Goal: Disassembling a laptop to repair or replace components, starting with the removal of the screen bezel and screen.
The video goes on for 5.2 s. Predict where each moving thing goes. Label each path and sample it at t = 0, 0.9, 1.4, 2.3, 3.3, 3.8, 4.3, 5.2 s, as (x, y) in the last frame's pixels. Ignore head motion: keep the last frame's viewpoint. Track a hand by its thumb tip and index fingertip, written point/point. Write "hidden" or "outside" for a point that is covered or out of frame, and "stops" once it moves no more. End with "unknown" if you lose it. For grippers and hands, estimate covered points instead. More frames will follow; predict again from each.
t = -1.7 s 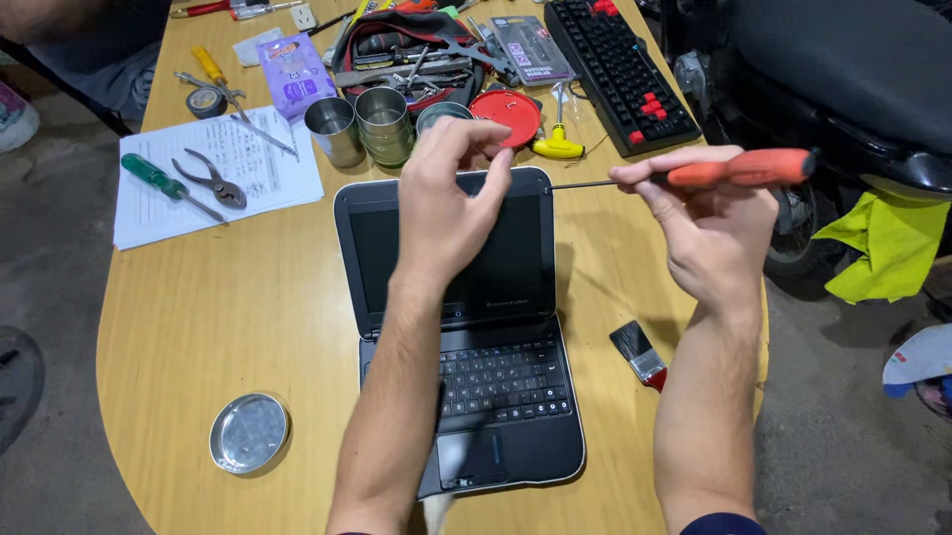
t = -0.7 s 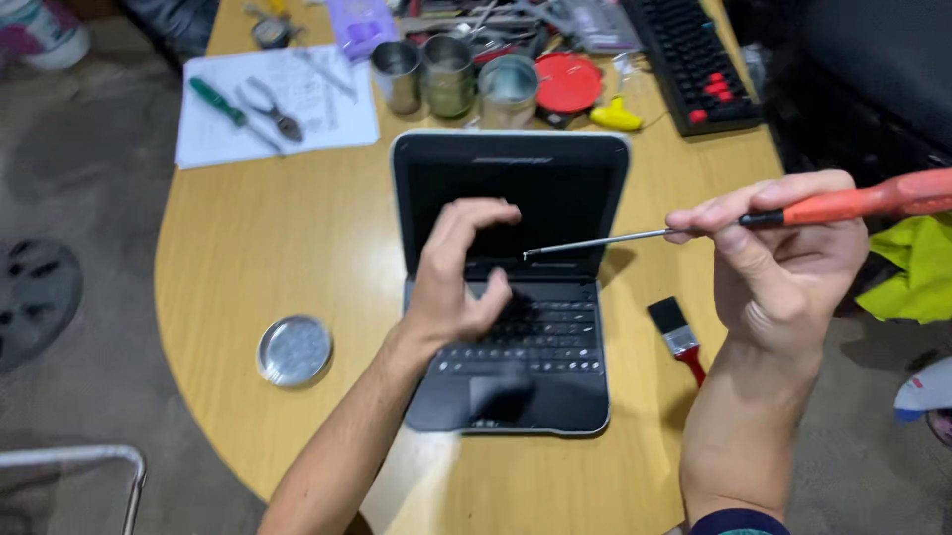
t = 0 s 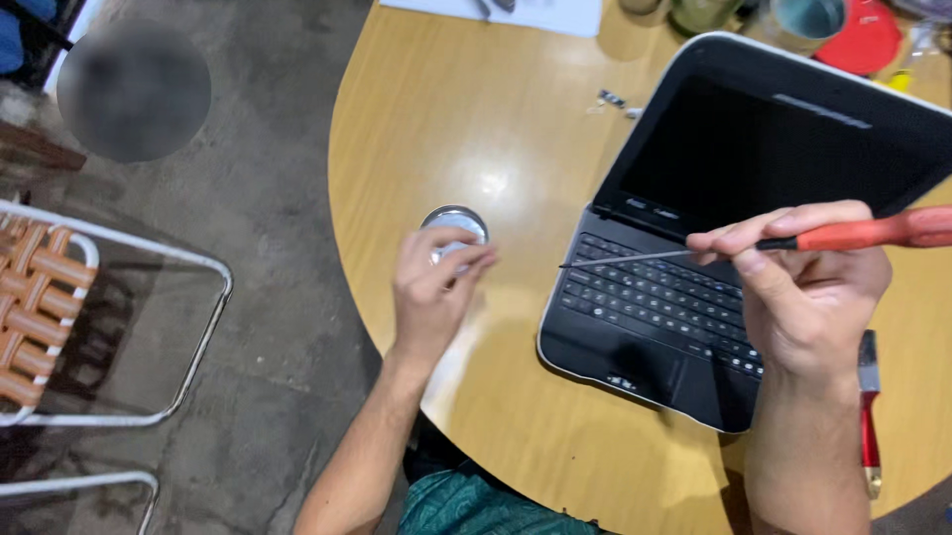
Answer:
orange-handled screwdriver: (781, 242) (738, 277) (743, 288) (662, 230) (707, 168) (720, 153) (777, 149) (780, 151)
tiny screw: hidden hidden hidden (718, 43) (718, 43) (718, 43) (718, 43) (737, 37)
left hand: (500, 264)/(494, 252) (475, 277)/(446, 241) (463, 274)/(459, 247) (683, 301)/(688, 264) (711, 250)/(722, 205) (707, 217)/(699, 183) (711, 201)/(695, 187) (768, 134)/(746, 139)
right hand: (745, 249)/(784, 225) (693, 258)/(727, 255) (693, 265)/(723, 265) (647, 218)/(643, 172) (672, 142)/(686, 115) (757, 282)/(782, 216) (740, 230)/(770, 219) (779, 230)/(810, 207)

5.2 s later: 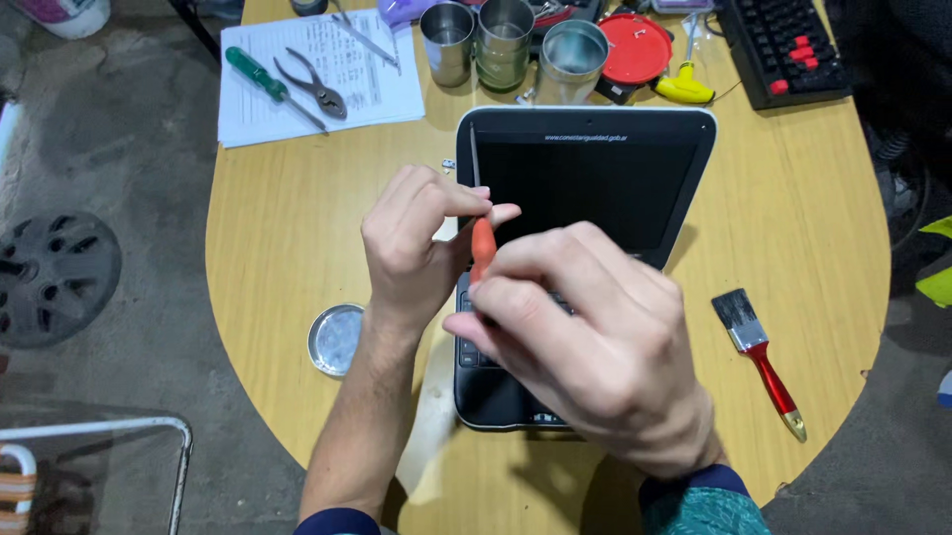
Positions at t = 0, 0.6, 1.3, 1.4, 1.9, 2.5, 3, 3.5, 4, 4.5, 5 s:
orange-handled screwdriver: (482, 230) (486, 231) (501, 213) (494, 212) (477, 224) (654, 118) (599, 107) (595, 104) (596, 108) (585, 115) (569, 131)
left hand: (505, 200)/(484, 212) (473, 177)/(459, 205) (475, 161)/(474, 181) (473, 158)/(468, 181) (466, 160)/(458, 185) (458, 177)/(419, 128) (462, 160)/(460, 128) (454, 158)/(460, 131) stops
right hand: (449, 322)/(480, 289) (468, 210)/(484, 203) (479, 175)/(471, 178) (486, 173)/(473, 185) (464, 182)/(454, 195) (569, 124)/(586, 127) (546, 106)/(547, 109) (541, 106)/(542, 106) (542, 109)/(543, 107) (539, 116)/(536, 114) (522, 130)/(520, 126)

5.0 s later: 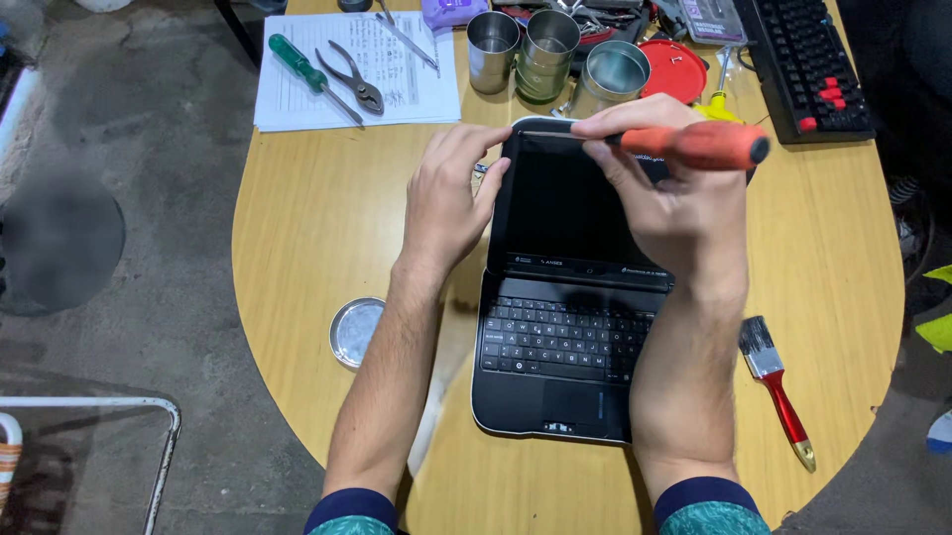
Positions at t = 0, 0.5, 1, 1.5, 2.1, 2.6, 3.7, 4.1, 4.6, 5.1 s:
orange-handled screwdriver: (637, 141) (496, 196) (474, 198) (618, 145) (705, 109) (577, 234) (742, 398) (712, 362) (723, 357) (723, 357)
tiny screw: (522, 132) hidden hidden hidden (500, 187) hidden hidden hidden hidden hidden
left hand: (501, 160)/(511, 133) (517, 157)/(532, 153) (501, 155)/(516, 159) (519, 168)/(497, 131) (507, 194)/(493, 194) (367, 333)/(362, 331) (419, 388)/(424, 391) (569, 392)/(567, 362) (592, 317)/(578, 271) (570, 301)/(582, 259)
right hand: (588, 136)/(588, 132) (506, 174)/(494, 167) (486, 180)/(474, 177) (555, 153)/(562, 151) (634, 117)/(647, 115) (549, 245)/(570, 224) (732, 398)/(736, 394) (706, 362)/(724, 343) (628, 323)/(635, 290) (577, 312)/(597, 264)

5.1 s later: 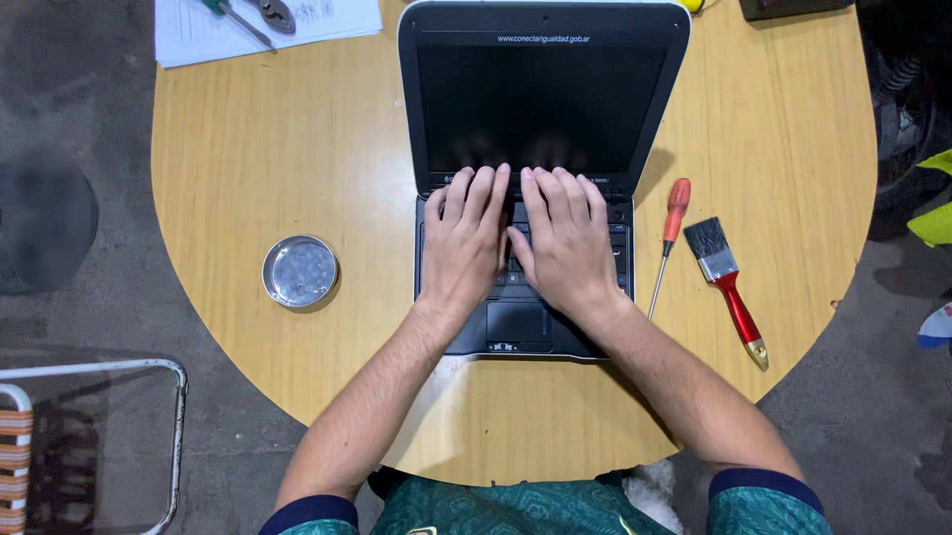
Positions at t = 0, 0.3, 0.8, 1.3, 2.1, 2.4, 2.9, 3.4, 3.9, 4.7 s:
black screen bezel: (535, 101) (535, 101) (535, 101) (535, 101) (535, 101) (535, 101) (535, 101) (536, 115) (535, 119) (541, 126)
left hand: (504, 218)/(507, 170) (500, 210)/(505, 169) (499, 200)/(505, 174) (478, 199)/(474, 168) (478, 191)/(468, 175) (480, 190)/(470, 176) (476, 113)/(470, 69) (530, 31)/(534, 22) (543, 55)/outside (385, 112)/(431, 54)
right hand: (510, 229)/(523, 174) (512, 218)/(524, 171) (510, 200)/(527, 177) (533, 218)/(559, 173) (535, 200)/(578, 176) (531, 198)/(578, 179) (584, 114)/(608, 78) (610, 35)/(614, 37) (578, 26)/(586, 30) (674, 128)/(683, 54)

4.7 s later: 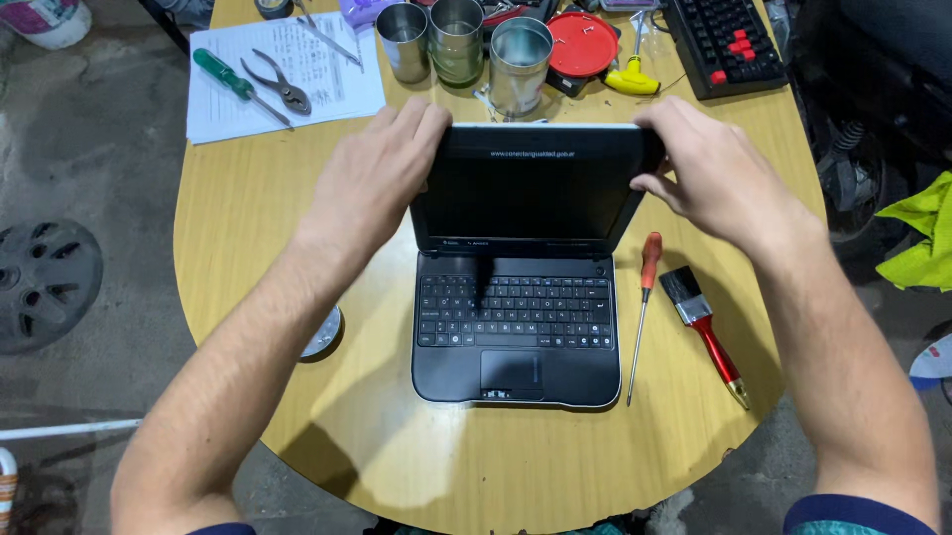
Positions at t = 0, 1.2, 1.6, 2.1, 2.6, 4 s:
left hand: (388, 182)/(428, 138) (487, 270)/(475, 249) (490, 279)/(491, 242) (560, 273)/(568, 227) (560, 272)/(565, 231) (481, 141)/(516, 112)
right hand: (635, 192)/(636, 134) (491, 270)/(508, 247) (546, 273)/(562, 238) (575, 275)/(574, 241) (581, 259)/(572, 246) (598, 147)/(603, 153)

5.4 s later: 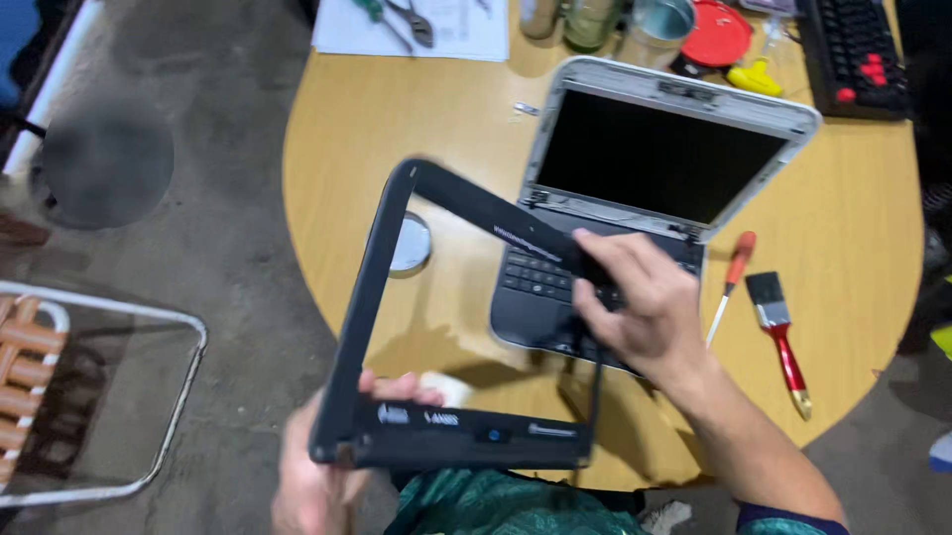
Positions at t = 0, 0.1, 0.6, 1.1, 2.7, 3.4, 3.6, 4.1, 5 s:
small black and white laptop: (614, 227) (614, 227) (614, 227) (614, 227) (603, 224) (607, 225) (602, 223) (599, 222) (583, 256)
black screen bezel: (469, 327) (428, 305) (377, 299) (343, 143) (409, 116) stops
left hand: (352, 438)/(364, 386) (375, 445)/(376, 396) (323, 442)/(334, 371) (317, 221)/(333, 188) (560, 339)/(553, 283) (561, 341)/(552, 287) (549, 325)/(544, 276) (539, 263)/(509, 208) (531, 292)/(519, 256)
right hand: (587, 274)/(584, 236) (522, 286)/(521, 242) (425, 306)/(422, 263) (535, 313)/(534, 295) unknown

